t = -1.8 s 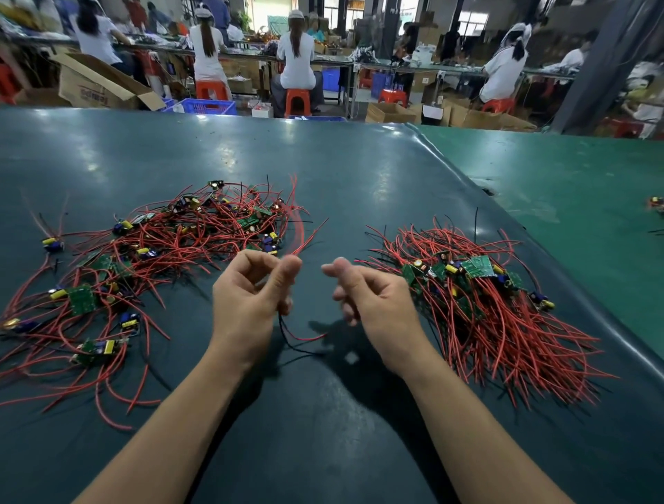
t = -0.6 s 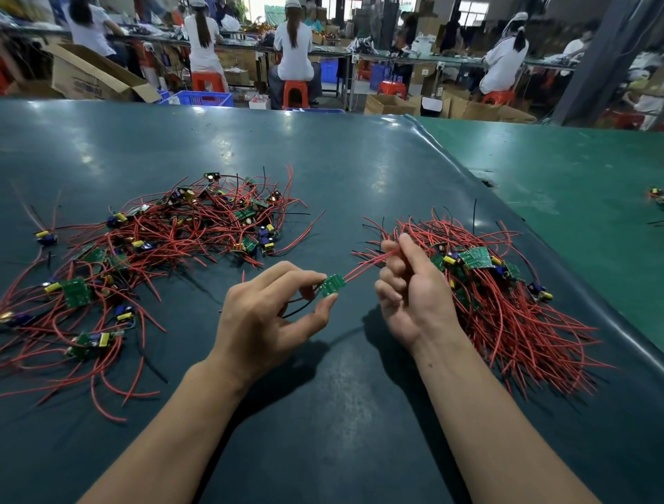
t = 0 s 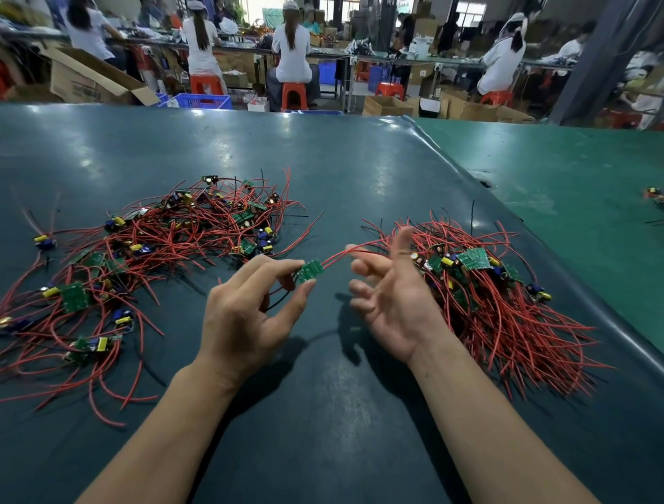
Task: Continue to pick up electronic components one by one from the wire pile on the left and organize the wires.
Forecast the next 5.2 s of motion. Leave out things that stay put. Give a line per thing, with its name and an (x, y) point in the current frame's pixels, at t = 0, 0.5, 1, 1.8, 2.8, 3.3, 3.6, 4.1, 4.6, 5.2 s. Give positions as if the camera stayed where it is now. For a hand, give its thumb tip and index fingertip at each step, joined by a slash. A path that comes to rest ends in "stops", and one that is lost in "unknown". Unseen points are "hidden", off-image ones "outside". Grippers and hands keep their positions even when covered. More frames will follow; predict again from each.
small green circuit board with red and black wires: (308, 271) (323, 274) (315, 279) (316, 279) (474, 252) stops
small green circuit board with red and black wires: hidden hidden hidden hidden hidden hidden hidden (251, 255) (316, 281) (317, 281)
left hand: (307, 280)/(300, 264) (318, 283)/(313, 265) (309, 287)/(306, 270) (307, 285)/(310, 260) (218, 252)/(198, 227) (251, 267)/(240, 259) (247, 269)/(243, 262) (244, 264)/(239, 258) (295, 278)/(288, 270) (321, 297)/(318, 285)
right hand: (405, 228)/(344, 247) (352, 250)/(340, 261) (380, 242)/(366, 272) (322, 277)/(311, 297) (362, 262)/(352, 272) (330, 278)/(324, 295) (325, 280)/(320, 298) (328, 279)/(322, 296) (318, 276)/(318, 269) (321, 274)/(324, 279)

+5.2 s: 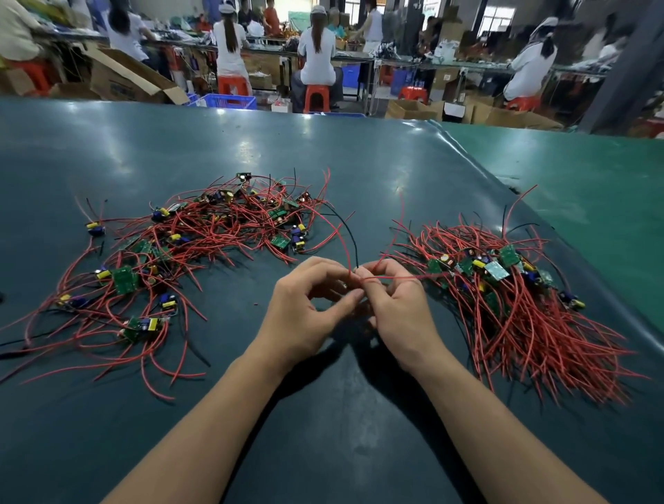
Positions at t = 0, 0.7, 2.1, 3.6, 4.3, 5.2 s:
small green circuit board with red and black wires: (353, 276) (338, 273) (328, 269) (291, 246) (333, 294) (318, 311)
left hand: (357, 292)/(354, 280) (330, 270)/(322, 267) (329, 270)/(323, 262) (285, 241)/(292, 247) (330, 266)/(351, 284) (337, 297)/(331, 317)
right hand: (356, 269)/(359, 274) (380, 266)/(379, 272) (417, 253)/(406, 269) (396, 247)/(389, 256) (344, 269)/(332, 271) (395, 247)/(397, 267)

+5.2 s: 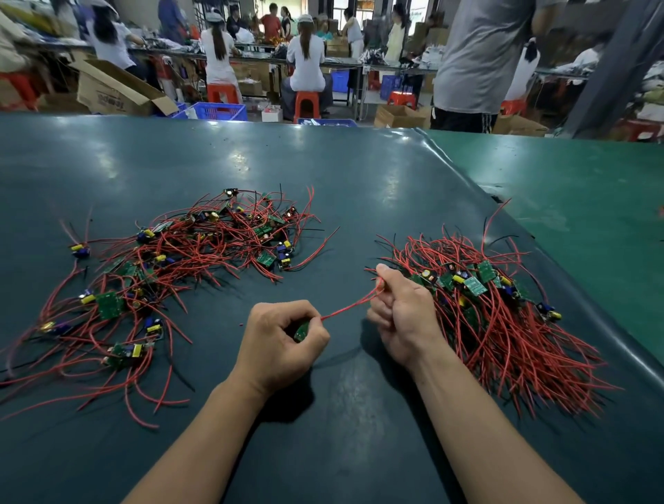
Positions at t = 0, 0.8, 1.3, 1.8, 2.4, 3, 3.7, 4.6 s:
small green circuit board with red and black wires: (302, 331) (309, 332) (310, 329) (304, 309) (322, 313) (319, 313) (377, 269) (469, 275)
left hand: (318, 320)/(314, 338) (323, 329)/(316, 346) (316, 328)/(309, 347) (317, 300)/(321, 309) (313, 297)/(324, 296) (321, 293)/(322, 295) (290, 275)/(286, 269) (271, 277)/(265, 255)
right hand: (377, 265)/(379, 285) (370, 268)/(361, 280) (373, 274)/(373, 275) (391, 262)/(403, 277) (314, 319)/(324, 324) (312, 323)/(325, 308) (364, 269)/(369, 277) (340, 291)/(340, 308)

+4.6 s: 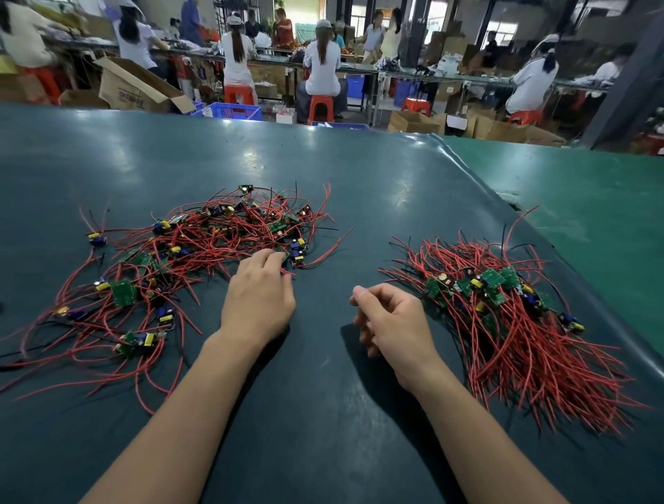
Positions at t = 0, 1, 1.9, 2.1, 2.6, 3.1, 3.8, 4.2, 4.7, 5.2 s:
small green circuit board with red and black wires: (282, 262) (358, 307) (339, 296) (348, 301) (353, 308) (338, 300) (306, 300) (335, 316) (334, 321) (348, 338)
left hand: (284, 273)/(279, 251) (355, 315)/(352, 308) (330, 291)/(329, 288) (341, 302)/(336, 298) (348, 310)/(341, 307) (338, 305)/(329, 298) (318, 271)/(329, 300) (325, 287)/(357, 314) (346, 287)/(363, 325) (358, 311)/(364, 340)
right hand: (355, 290)/(354, 308) (353, 284)/(342, 298) (350, 289)/(353, 295) (351, 289)/(353, 297) (380, 274)/(368, 287) (441, 259)/(421, 268) (375, 272)/(360, 287) (357, 285)/(345, 296) (353, 290)/(343, 302) (336, 310)/(332, 310)

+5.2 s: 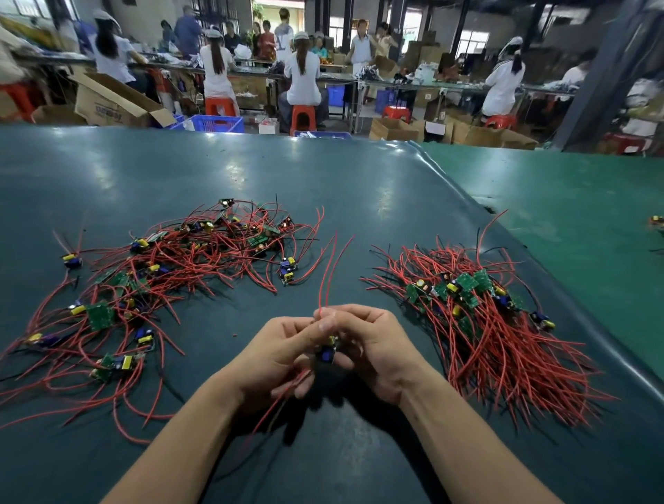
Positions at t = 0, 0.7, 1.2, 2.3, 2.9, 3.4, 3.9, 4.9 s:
small green circuit board with red and black wires: (328, 349) (321, 358) (305, 318) (438, 283) (447, 280) stops
small green circuit board with red and black wires: hidden (285, 272) (285, 272) (285, 272) (285, 272) (284, 273) (292, 303) (282, 279)
left hand: (337, 322)/(344, 351) (337, 342)/(333, 359) (317, 302)/(322, 311) (239, 279)/(260, 287) (286, 294)/(271, 264) (269, 302)/(269, 295) (336, 324)/(343, 312) (299, 286)/(291, 271)
right hand: (316, 322)/(312, 322) (378, 278)/(371, 288) (326, 292)/(322, 333) (449, 270)/(429, 269) (350, 292)/(344, 301) (343, 296)/(336, 309) (334, 322)/(324, 293) (373, 281)/(366, 284)

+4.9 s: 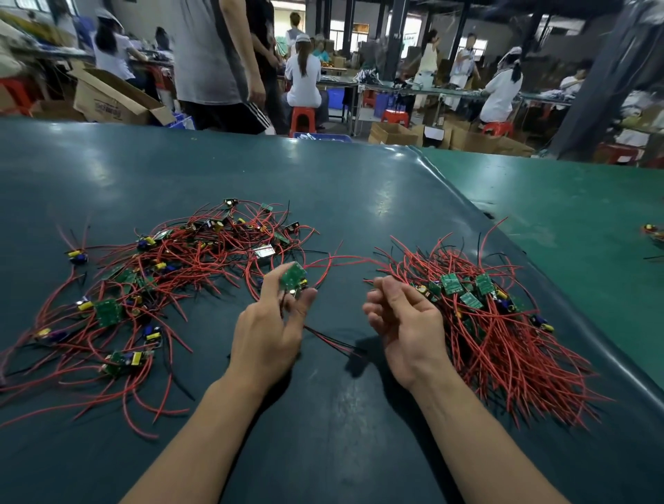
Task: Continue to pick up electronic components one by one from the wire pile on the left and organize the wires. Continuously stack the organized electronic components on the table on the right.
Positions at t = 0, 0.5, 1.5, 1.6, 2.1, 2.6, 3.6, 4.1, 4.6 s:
small green circuit board with red and black wires: (294, 279) (336, 319) (314, 330) (291, 322) (300, 273) (292, 278) (308, 302) (310, 284) (299, 285)
left hand: (307, 286)/(299, 271) (330, 315)/(319, 346) (315, 327)/(294, 348) (301, 309)/(287, 335) (301, 275)/(311, 274) (283, 270)/(292, 269) (318, 309)/(304, 306) (313, 298)/(309, 282) (306, 293)/(299, 279)
right hand: (379, 282)/(372, 285) (332, 306)/(326, 309) (409, 266)/(395, 277) (425, 264)/(410, 276) (330, 314)/(325, 310) (406, 266)/(363, 279) (389, 270)/(385, 278) (355, 285)/(347, 293) (416, 265)/(405, 272)

